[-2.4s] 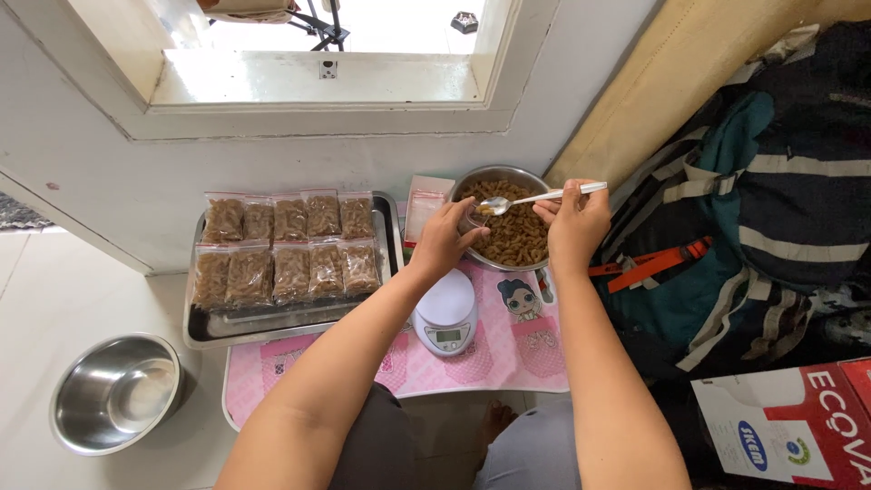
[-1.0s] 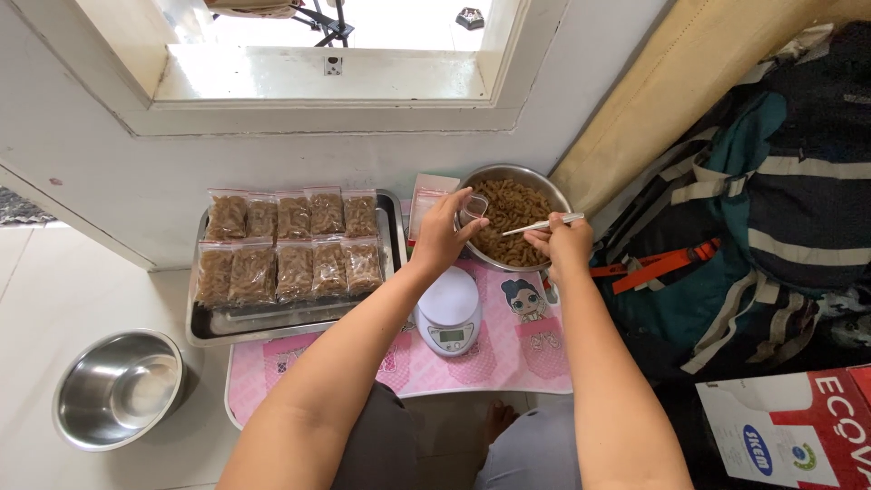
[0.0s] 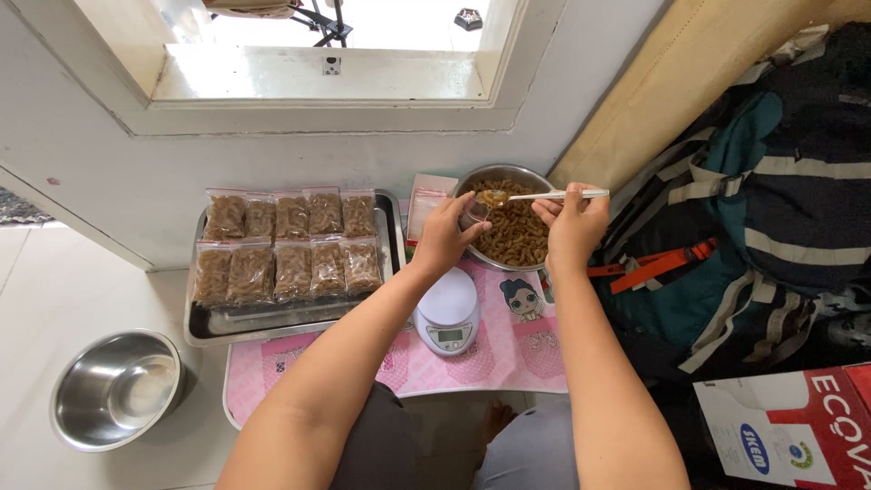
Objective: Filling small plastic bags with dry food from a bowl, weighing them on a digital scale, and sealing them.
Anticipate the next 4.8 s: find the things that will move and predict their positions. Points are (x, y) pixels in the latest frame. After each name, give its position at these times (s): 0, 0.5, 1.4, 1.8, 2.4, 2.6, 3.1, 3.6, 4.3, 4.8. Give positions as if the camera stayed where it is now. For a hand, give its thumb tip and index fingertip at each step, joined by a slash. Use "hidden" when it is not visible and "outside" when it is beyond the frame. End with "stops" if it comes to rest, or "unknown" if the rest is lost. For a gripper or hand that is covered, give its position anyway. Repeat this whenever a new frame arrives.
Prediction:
metal spoon: (542, 196) (541, 195) (550, 192) (544, 213) (531, 228) (537, 223) (547, 195) (537, 191) (548, 207) (527, 225)
left hand: (491, 226)/(474, 193) (491, 226)/(474, 193) (488, 224)/(470, 193) (487, 220)/(469, 188) (486, 217)/(468, 186) (487, 219)/(467, 187) (487, 221)/(469, 189) (488, 222)/(470, 190) (481, 212)/(461, 188) (482, 208)/(460, 184)
right hand: (581, 185)/(577, 186) (583, 184)/(579, 185) (592, 183)/(585, 184) (548, 206)/(541, 209) (564, 215)/(563, 217) (572, 212)/(572, 212) (588, 184)/(585, 186) (577, 180)/(572, 179) (574, 193)/(567, 196) (554, 211)/(549, 212)

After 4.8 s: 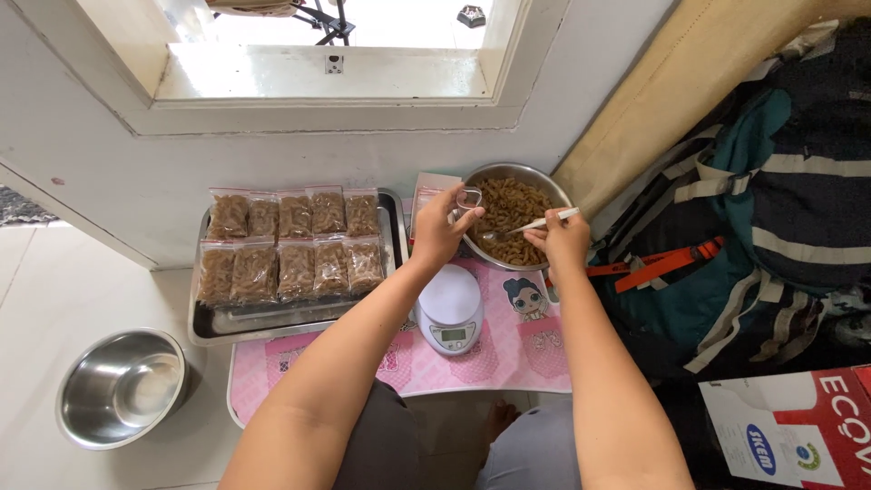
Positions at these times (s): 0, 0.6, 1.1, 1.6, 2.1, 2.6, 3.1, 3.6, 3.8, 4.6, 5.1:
metal spoon: (529, 226) (532, 229) (553, 197) (537, 183) (555, 195) (538, 221) (532, 228) (545, 214) (552, 203) (545, 188) (545, 180)
right hand: (557, 212)/(551, 213) (566, 218)/(566, 220) (596, 185)/(593, 189) (572, 171)/(563, 174) (587, 183)/(578, 185) (558, 209)/(552, 211) (561, 215)/(557, 218) (583, 203)/(579, 206) (595, 193)/(594, 195) (585, 175)/(578, 177) (578, 168)/(568, 170)

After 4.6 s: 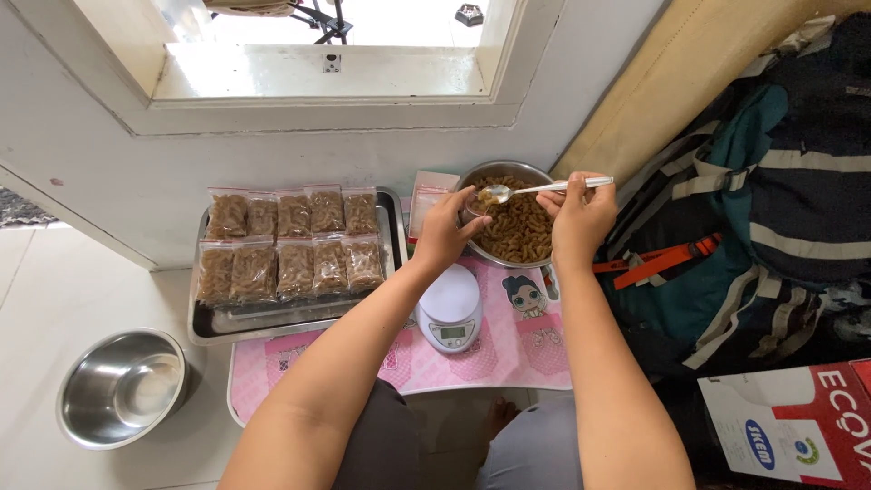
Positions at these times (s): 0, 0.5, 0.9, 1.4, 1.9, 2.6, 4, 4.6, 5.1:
metal spoon: (544, 188) (544, 180) (555, 190) (521, 232) (500, 269) (516, 274) (498, 263) (510, 222) (497, 214)
small clear zip bag: (475, 208) (473, 208) (466, 202) (453, 252) (457, 287) (450, 300) (457, 290) (449, 250) (444, 232)
left hand: (490, 220)/(472, 186) (488, 217)/(471, 186) (482, 202)/(467, 181) (462, 266)/(460, 240) (466, 306)/(466, 278) (454, 289)/(451, 269) (460, 304)/(451, 276) (462, 261)/(450, 242) (462, 242)/(448, 225)
right hand: (583, 175)/(576, 176) (576, 168)/(567, 170) (598, 180)/(591, 179) (553, 211)/(545, 215) (516, 249)/(510, 256) (527, 253)/(526, 262) (514, 243)/(510, 246) (537, 204)/(532, 208) (529, 196)/(526, 198)

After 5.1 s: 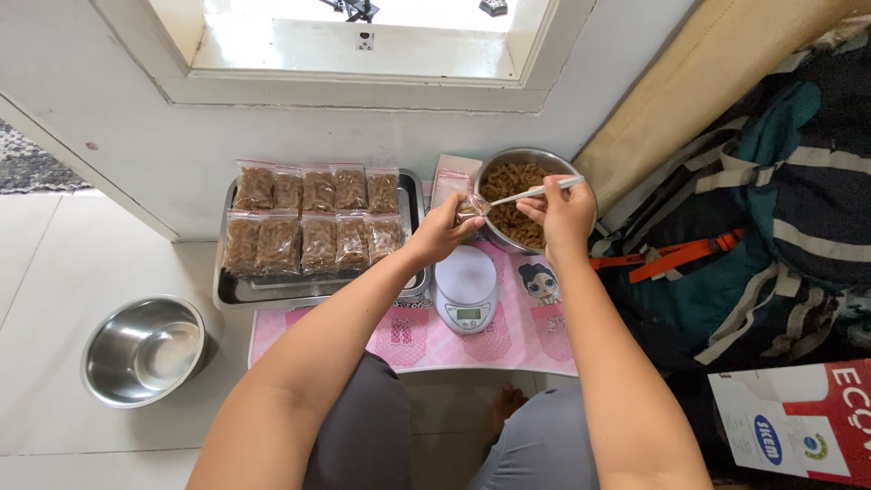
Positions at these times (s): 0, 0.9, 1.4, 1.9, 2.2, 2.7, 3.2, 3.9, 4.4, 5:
metal spoon: (524, 195) (542, 196) (547, 201) (604, 191) (607, 200) (611, 210) (619, 213) (612, 216) (573, 215) (521, 206)
small clear zip bag: (471, 210) (485, 210) (484, 212) (486, 236) (476, 261) (475, 272) (464, 275) (476, 277) (479, 255) (467, 222)
left hand: (488, 220)/(474, 204) (504, 218)/(490, 205) (505, 222)/(491, 205) (497, 253)/(488, 229) (482, 279)/(480, 252) (477, 282)/(479, 256) (453, 238)/(452, 220) (483, 296)/(479, 256) (494, 274)/(482, 251) (487, 239)/(474, 205)
right hand: (557, 178)/(554, 180) (577, 180)/(571, 183) (589, 189)/(583, 190) (635, 182)/(631, 180) (641, 189)/(636, 188) (644, 197)/(637, 197) (653, 204)/(645, 203) (647, 202)/(639, 203) (611, 195)/(606, 195) (548, 187)/(541, 189)

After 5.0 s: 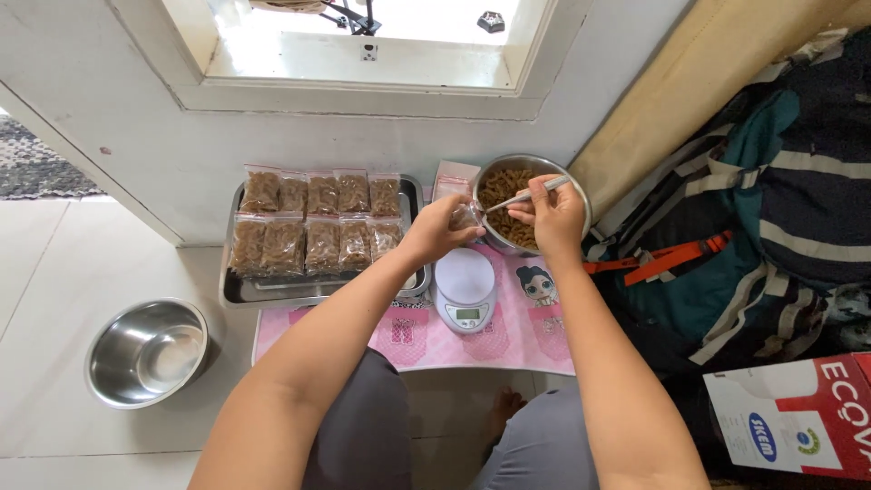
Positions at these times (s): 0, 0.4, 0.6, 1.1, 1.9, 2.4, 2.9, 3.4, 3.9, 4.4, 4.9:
metal spoon: (516, 200) (516, 203) (517, 204) (532, 205) (596, 199) (607, 206) (610, 210) (604, 211) (580, 208) (536, 209) (524, 205)
small clear zip bag: (465, 216) (465, 216) (466, 216) (465, 215) (469, 264) (461, 271) (461, 271) (461, 271) (472, 272) (471, 238) (469, 223)
left hand: (485, 233)/(472, 201) (483, 232)/(471, 200) (484, 232)/(473, 201) (484, 229)/(469, 199) (478, 281)/(473, 256) (465, 253)/(469, 233) (459, 235)/(459, 219) (469, 259)/(469, 236) (479, 292)/(473, 256) (489, 255)/(475, 230) (488, 242)/(476, 210)
right hand: (541, 181)/(535, 184) (551, 186)/(547, 189) (553, 188)/(549, 190) (565, 193)/(561, 195) (629, 189)/(624, 190) (641, 196)/(635, 196) (645, 200)/(637, 199) (636, 198)/(629, 200) (612, 194)/(605, 194) (564, 192)/(556, 195) (550, 186)/(545, 189)

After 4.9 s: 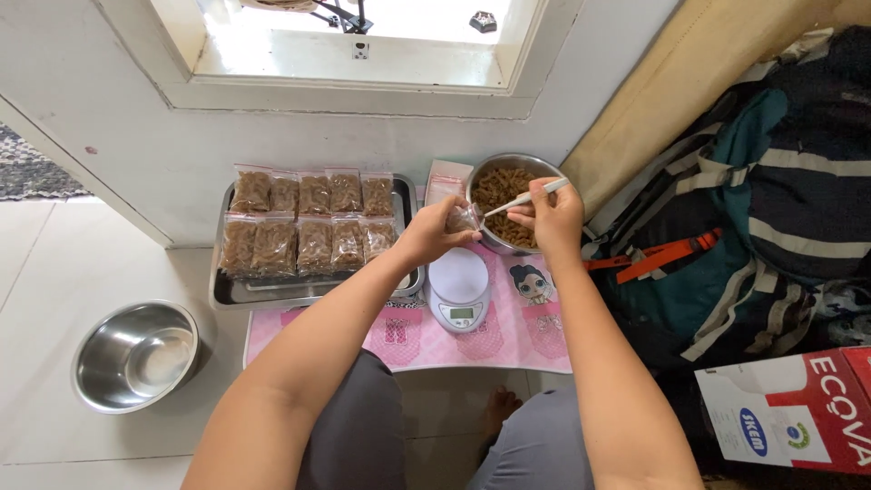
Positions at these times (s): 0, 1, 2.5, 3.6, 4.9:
metal spoon: (516, 201) (548, 203) (603, 209) (550, 219) (518, 210)
small clear zip bag: (461, 219) (464, 220) (454, 268) (459, 271) (464, 231)
left hand: (481, 238)/(469, 207) (479, 238)/(465, 207) (449, 234)/(448, 217) (468, 267)/(469, 248) (469, 250)/(459, 221)
right hand: (542, 182)/(536, 185) (588, 194)/(586, 195) (642, 201)/(636, 200) (550, 212)/(543, 212) (542, 192)/(534, 196)

